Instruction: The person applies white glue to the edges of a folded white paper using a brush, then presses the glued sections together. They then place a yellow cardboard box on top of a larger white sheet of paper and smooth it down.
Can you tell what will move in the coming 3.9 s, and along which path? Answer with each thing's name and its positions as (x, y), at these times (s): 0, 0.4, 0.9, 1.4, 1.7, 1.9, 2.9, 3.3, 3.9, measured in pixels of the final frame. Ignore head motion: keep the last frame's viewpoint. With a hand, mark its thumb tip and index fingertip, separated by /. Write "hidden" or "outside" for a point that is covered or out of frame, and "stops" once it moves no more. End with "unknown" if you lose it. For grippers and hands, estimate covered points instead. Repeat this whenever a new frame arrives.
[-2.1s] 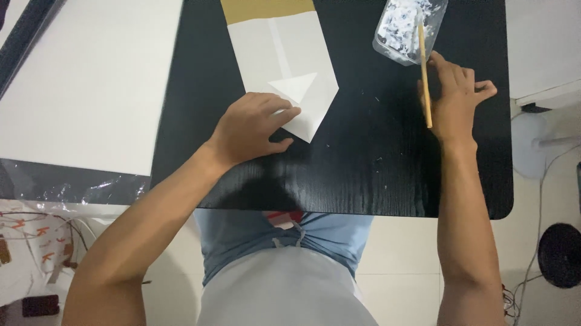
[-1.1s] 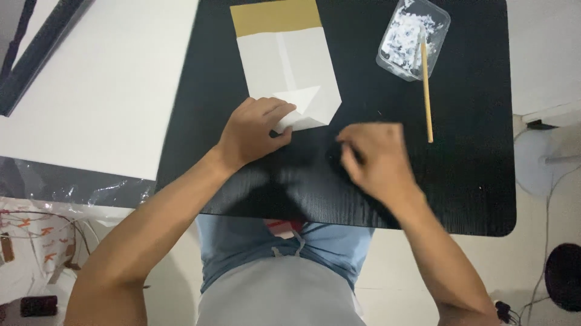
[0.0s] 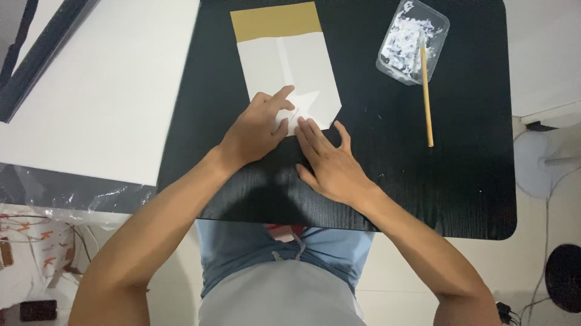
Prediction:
left hand: (287, 119)/(293, 100) (277, 112)/(291, 88) (292, 122)/(296, 110) (287, 119)/(298, 112) (289, 121)/(293, 108) (294, 120)/(280, 88) (282, 142)/(287, 93) (290, 135)/(286, 90) (287, 130)/(286, 99)
right hand: (298, 167)/(297, 132) (293, 158)/(294, 122) (315, 125)/(308, 104) (311, 119)/(336, 70) (317, 127)/(344, 70) (309, 122)/(332, 70) (280, 134)/(301, 68) (303, 117)/(308, 90) (301, 111)/(303, 93)

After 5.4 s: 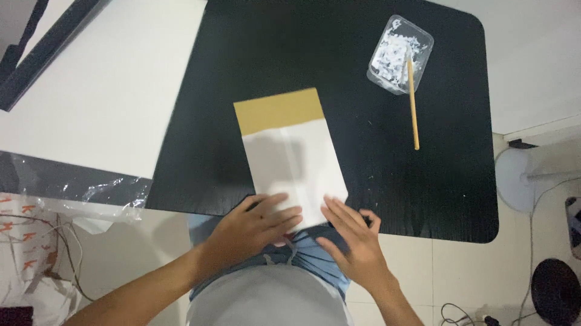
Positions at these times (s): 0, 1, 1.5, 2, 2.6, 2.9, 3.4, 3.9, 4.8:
folded white paper bag: (294, 174) (304, 191) (292, 170) (374, 182) (381, 115) (341, 93) (296, 77) (271, 63) outside
yellow cardboard template: (279, 111) (268, 127) (263, 98) (241, 92) (268, 135) (275, 123) stops
long black ruler bar: (44, 50) (44, 50) (44, 50) (44, 50) (44, 50) (44, 50) (44, 50) (53, 1) outside
left hand: (289, 239)/(299, 218) (282, 105)/(253, 122) (277, 60)/(231, 89) outside/(146, 24) (270, 55)/(286, 73) (285, 99)/(283, 83) (234, 85)/(209, 33) (78, 8)/outside outside
right hand: (318, 241)/(321, 209) (339, 234)/(349, 250) (319, 222)/(314, 241) (397, 227)/(395, 220) (410, 174)/(416, 164) (376, 150)/(388, 130) (331, 141)/(345, 115) (329, 100)/(360, 54) outside

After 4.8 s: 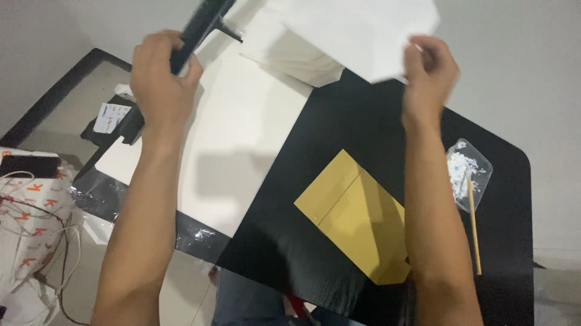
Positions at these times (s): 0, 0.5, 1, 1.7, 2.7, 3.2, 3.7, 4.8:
folded white paper bag: (363, 32) (298, 28) (292, 33) (291, 37) (298, 37) (302, 31) stops
long black ruler bar: (183, 50) (185, 56) (195, 56) (196, 58) (204, 63) (212, 65) (208, 70) (207, 77)
left hand: (188, 58)/(182, 50) (195, 61)/(191, 56) (203, 67)/(199, 62) (205, 71)/(199, 62) (207, 80)/(203, 68) (211, 83)/(208, 74) (206, 87)/(203, 79) (198, 98)/(193, 81)
right hand: (410, 49)/(411, 42) (316, 20)/(323, 21) (294, 33)/(300, 20) (300, 68)/(320, 40) (302, 89)/(317, 35) (295, 90)/(329, 37) (293, 83)/(331, 35) (268, 193)/(241, 188)

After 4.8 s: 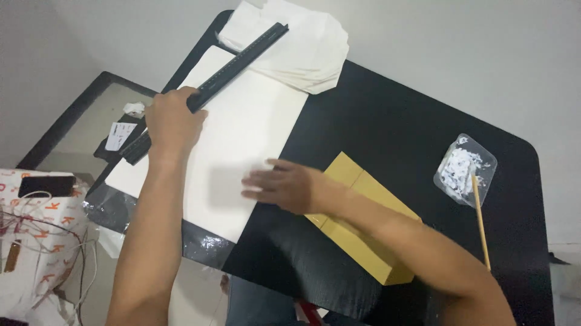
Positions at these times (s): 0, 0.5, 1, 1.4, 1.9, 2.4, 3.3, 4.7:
yellow cardboard template: (365, 217) (365, 217) (365, 217) (365, 217) (365, 217) (365, 217) (398, 280) (408, 205)
white paper sheet: (218, 145) (218, 145) (221, 150) (226, 153) (256, 182) (312, 238) (327, 227) (348, 244)
left hand: (198, 112)/(193, 96) (198, 111)/(191, 96) (198, 115)/(190, 93) (198, 115)/(189, 94) (202, 114)/(194, 91) (315, 218)/(319, 204) (340, 230)/(346, 211) (350, 260)/(360, 234)
right hand: (269, 199)/(242, 196) (260, 192)/(245, 188) (255, 199)/(242, 188) (254, 193)/(241, 185) (286, 219)/(285, 215) (357, 295)/(354, 281) outside/(457, 276) (456, 245)/(453, 226)

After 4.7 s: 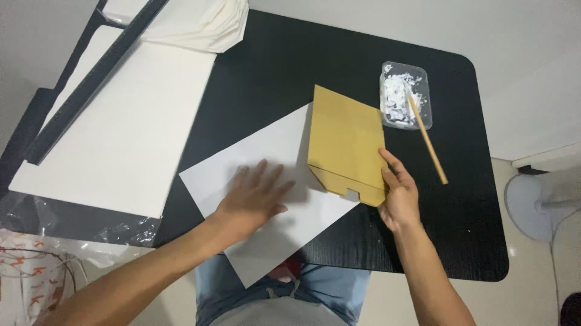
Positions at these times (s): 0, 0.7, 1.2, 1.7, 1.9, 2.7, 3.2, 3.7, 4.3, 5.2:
yellow cardboard template: (348, 145) (299, 141) (294, 140) (294, 143) (294, 145) (297, 144) (297, 142) (297, 146) stops
white paper sheet: (272, 192) (294, 169) stops
left hand: (284, 208)/(293, 182) (255, 164)/(259, 157) (269, 139)/(264, 119) (260, 139)/(266, 129) (256, 143)/(262, 128) (260, 140)/(262, 128) (255, 141)/(259, 129) (255, 142)/(258, 139) (268, 133)/(262, 115) (255, 140)/(254, 129)
right hand: (386, 170)/(384, 153) (339, 146)/(340, 133) (320, 141)/(331, 126) (335, 143)/(334, 137) (336, 143)/(333, 141) (341, 147)/(339, 146) (340, 142)/(337, 144) (341, 150)/(341, 160) (327, 149)/(335, 128) (337, 149)/(338, 136)

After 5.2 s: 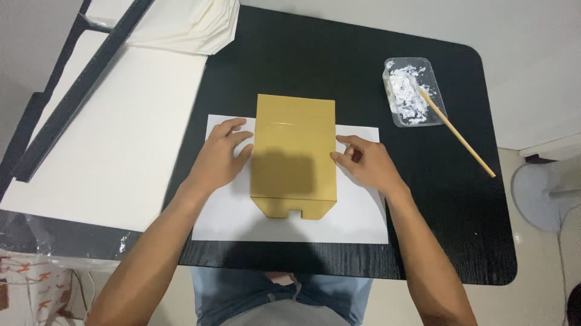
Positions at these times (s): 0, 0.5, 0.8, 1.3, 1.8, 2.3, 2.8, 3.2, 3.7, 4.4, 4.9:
yellow cardboard template: (294, 155) (295, 150) (294, 149) (294, 148) (294, 149) (294, 149) (295, 148) (295, 149) (294, 150) (295, 150) (310, 149)
left hand: (251, 147)/(250, 135) (250, 150)/(254, 133) (250, 149)/(253, 138) (250, 153)/(254, 137) (250, 154)/(254, 136) (235, 138)/(228, 122) (242, 153)/(234, 132) (219, 162)/(215, 139) (243, 144)/(232, 161) (250, 185)/(250, 149) (282, 174)/(276, 145)

